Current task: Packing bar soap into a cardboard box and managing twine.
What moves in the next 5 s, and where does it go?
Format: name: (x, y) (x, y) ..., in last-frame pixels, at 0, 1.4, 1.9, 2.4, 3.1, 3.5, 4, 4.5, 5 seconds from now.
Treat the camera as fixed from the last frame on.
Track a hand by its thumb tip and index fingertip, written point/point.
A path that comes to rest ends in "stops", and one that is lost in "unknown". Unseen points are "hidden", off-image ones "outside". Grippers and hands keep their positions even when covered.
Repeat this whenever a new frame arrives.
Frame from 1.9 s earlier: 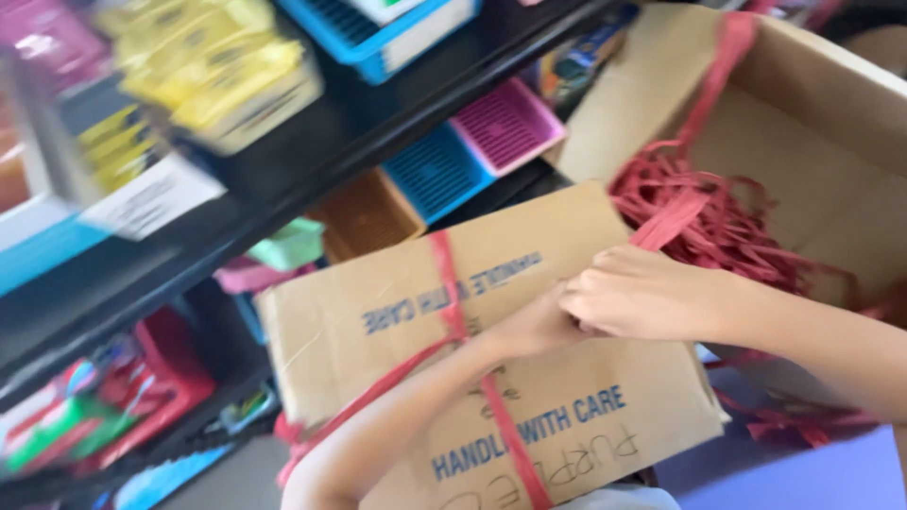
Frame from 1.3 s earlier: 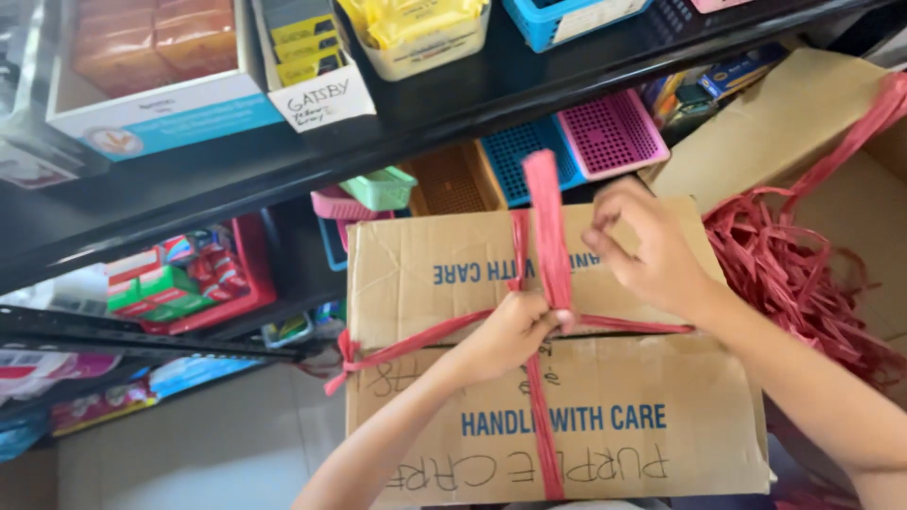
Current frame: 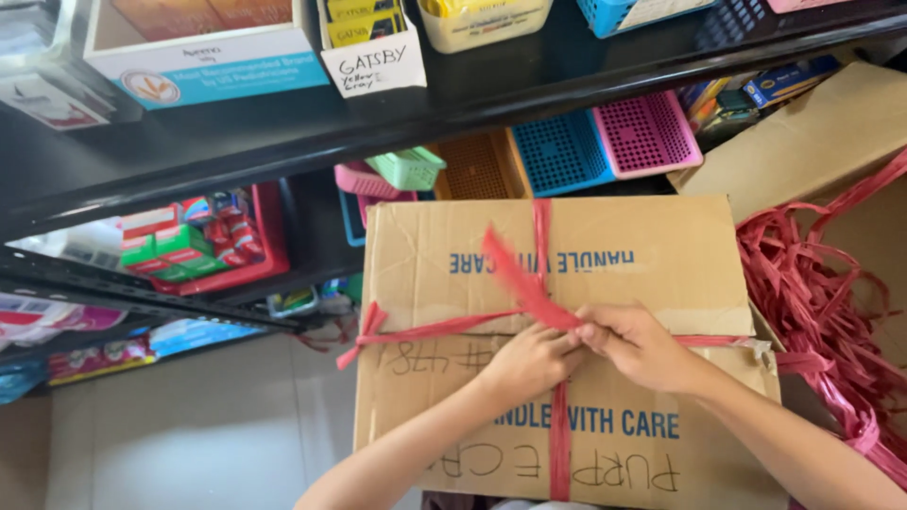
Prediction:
red twine tie: (560, 323) (534, 296) (536, 305) (541, 308) (540, 311) (553, 305) (555, 305) (555, 306) (562, 302)
left hand: (566, 362)/(576, 345) (503, 340)/(509, 309) (500, 319)/(512, 291) (525, 317)/(528, 291) (527, 302)/(528, 289) (540, 315)/(553, 289) (544, 317)/(540, 296) (544, 318)/(545, 300) (545, 316)/(554, 299)
right hand: (581, 325)/(577, 339) (526, 292)/(524, 284) (523, 296)/(517, 291) (580, 311)/(562, 309) (558, 302)/(558, 300) (609, 295)/(597, 297) (611, 297)/(600, 292) (608, 310)/(609, 308) (588, 312)/(587, 318)

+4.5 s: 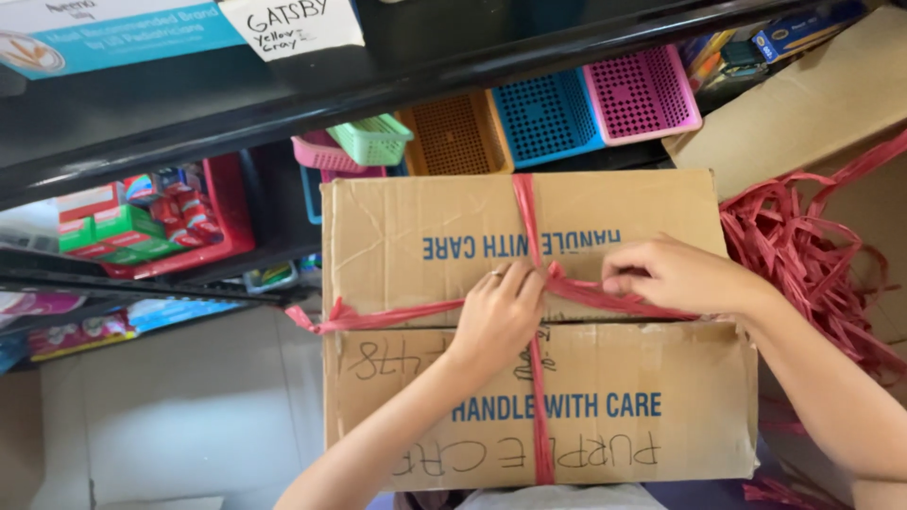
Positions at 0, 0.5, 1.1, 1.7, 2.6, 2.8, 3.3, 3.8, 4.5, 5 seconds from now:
left hand: (538, 298)/(539, 279) (539, 296)/(549, 277) (550, 278)/(556, 271) (539, 303)/(538, 290) (545, 306)/(535, 281) (535, 297)/(529, 276) (535, 293)/(540, 282) (548, 290)/(549, 279) (532, 308)/(536, 291) (532, 310)/(538, 289)
right hand: (605, 285)/(606, 283) (584, 289)/(583, 295) (579, 283)/(573, 274) (581, 256)/(590, 245) (574, 272)/(574, 262) (577, 267)/(579, 258) (576, 262)/(578, 253) (573, 267)/(575, 257) (574, 263)/(576, 256) (574, 253)/(577, 247)

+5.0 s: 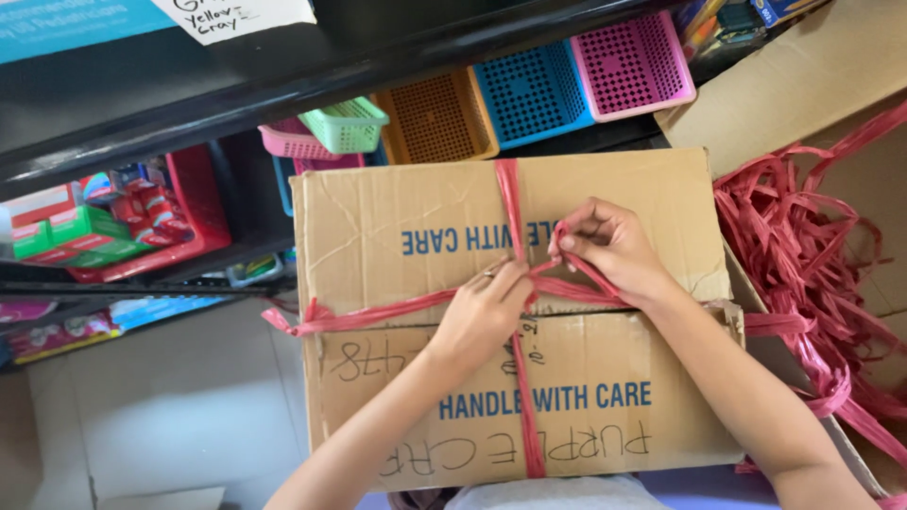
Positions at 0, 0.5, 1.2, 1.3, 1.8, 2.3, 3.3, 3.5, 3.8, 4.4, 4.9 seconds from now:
red twine tie: (537, 280) (529, 280) (543, 277) (548, 280) (564, 287) (566, 286) (567, 263) (564, 275) (547, 292) (537, 286) (546, 276)
left hand: (520, 302)/(525, 280) (517, 282)/(511, 274) (528, 286)/(531, 279) (530, 291)/(536, 278) (538, 292)/(550, 276) (536, 299)/(558, 278) (547, 283)/(554, 274) (554, 270)/(558, 265) (553, 268)/(556, 264) (551, 267)/(552, 263) (546, 282)/(558, 263)
right hand: (562, 240)/(565, 234) (563, 256)/(563, 252) (587, 234)/(587, 232) (598, 239)/(598, 236) (614, 265)/(608, 263) (602, 295)/(609, 288) (589, 263)/(574, 252) (592, 289)/(580, 279) (585, 314)/(562, 298) (573, 297)/(554, 286) (563, 285)/(569, 272)

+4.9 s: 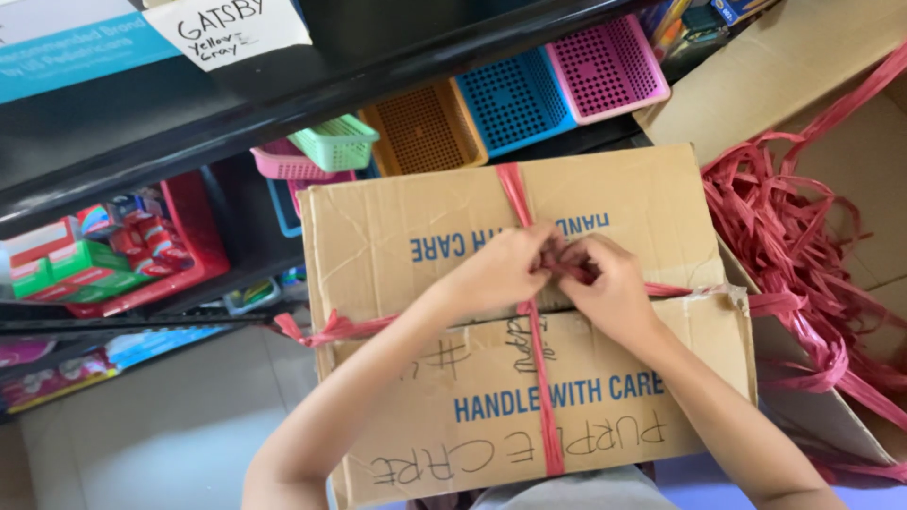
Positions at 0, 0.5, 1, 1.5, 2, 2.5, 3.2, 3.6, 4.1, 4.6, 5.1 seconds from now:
red twine tie: (547, 268) (554, 274) (553, 267) (554, 253) (556, 270) (539, 264) (548, 263) (550, 264) (538, 268) (535, 264) (529, 266)
left hand: (547, 273)/(557, 255) (550, 266)/(560, 241) (541, 258)/(548, 241) (544, 256)/(553, 237) (553, 256)/(564, 232) (538, 230)/(564, 213) (549, 230)/(566, 210) (537, 245)/(534, 225) (513, 260)/(515, 244) (495, 235)/(499, 229) (543, 296)/(519, 292)
right hand: (564, 276)/(568, 262) (571, 268)/(572, 258) (571, 258)/(561, 240) (569, 249)/(566, 242) (569, 253)/(565, 242) (561, 251)/(570, 249) (565, 261)/(574, 255) (585, 268)/(589, 263) (557, 274)/(551, 246) (554, 271)/(558, 250) (510, 244)/(509, 222)

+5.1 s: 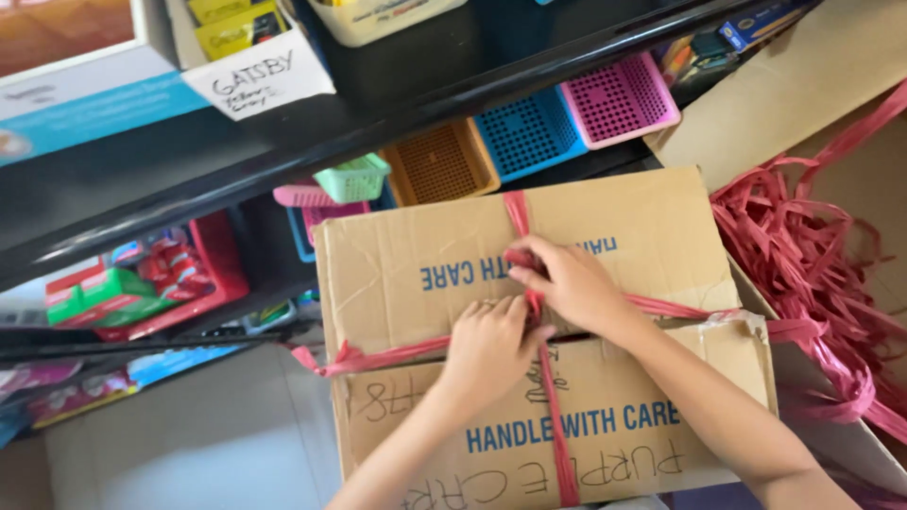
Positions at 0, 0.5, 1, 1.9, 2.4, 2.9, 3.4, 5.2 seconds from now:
red twine tie: (533, 295) (535, 340) (537, 358) (521, 355) (552, 360) (453, 487) stops
open cardboard box of loose red twine: (822, 238) (822, 238) (822, 238) (822, 238) (822, 238) (822, 238) outside outside
left hand: (547, 326)/(523, 321) (539, 364)/(525, 359) (532, 373)/(514, 371) (505, 299)/(504, 319) (545, 317)/(533, 324) (783, 230)/(777, 223) (802, 218)/(850, 177) outside
right hand: (514, 273)/(513, 250) (529, 318)/(521, 308) (527, 324)/(519, 313) (501, 363)/(508, 334) (530, 364)/(540, 350) (741, 267)/(756, 244) outside outside

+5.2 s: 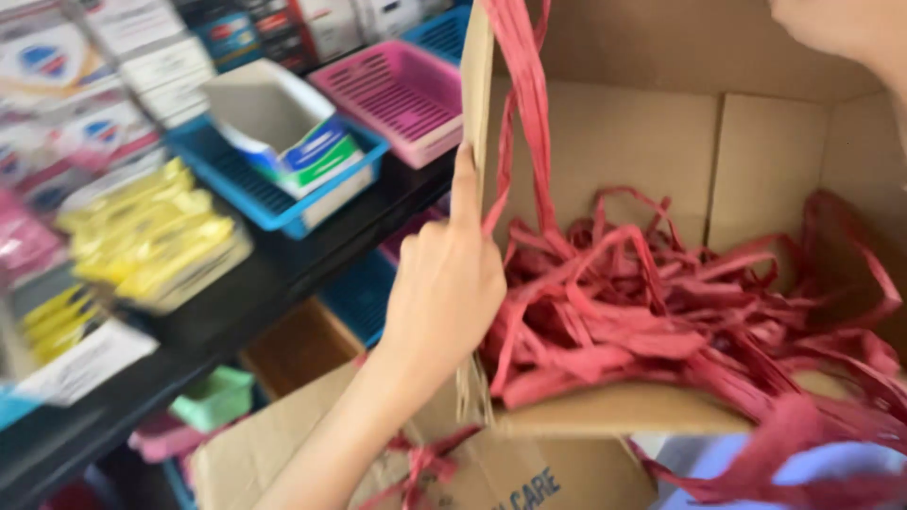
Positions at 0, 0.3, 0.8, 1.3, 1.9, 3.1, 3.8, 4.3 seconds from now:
open cardboard box of loose red twine: (694, 227) (563, 327) (441, 491) (378, 485) outside outside outside outside
left hand: (483, 239)/(452, 140) (356, 420)/(288, 301) outside outside outside outside outside unknown
right hand: (760, 12)/(782, 10) (562, 90)/(553, 71) (396, 242)/(381, 219) (255, 324)/(241, 309) (374, 378)/(319, 379) (427, 315)/(390, 304) outside outside

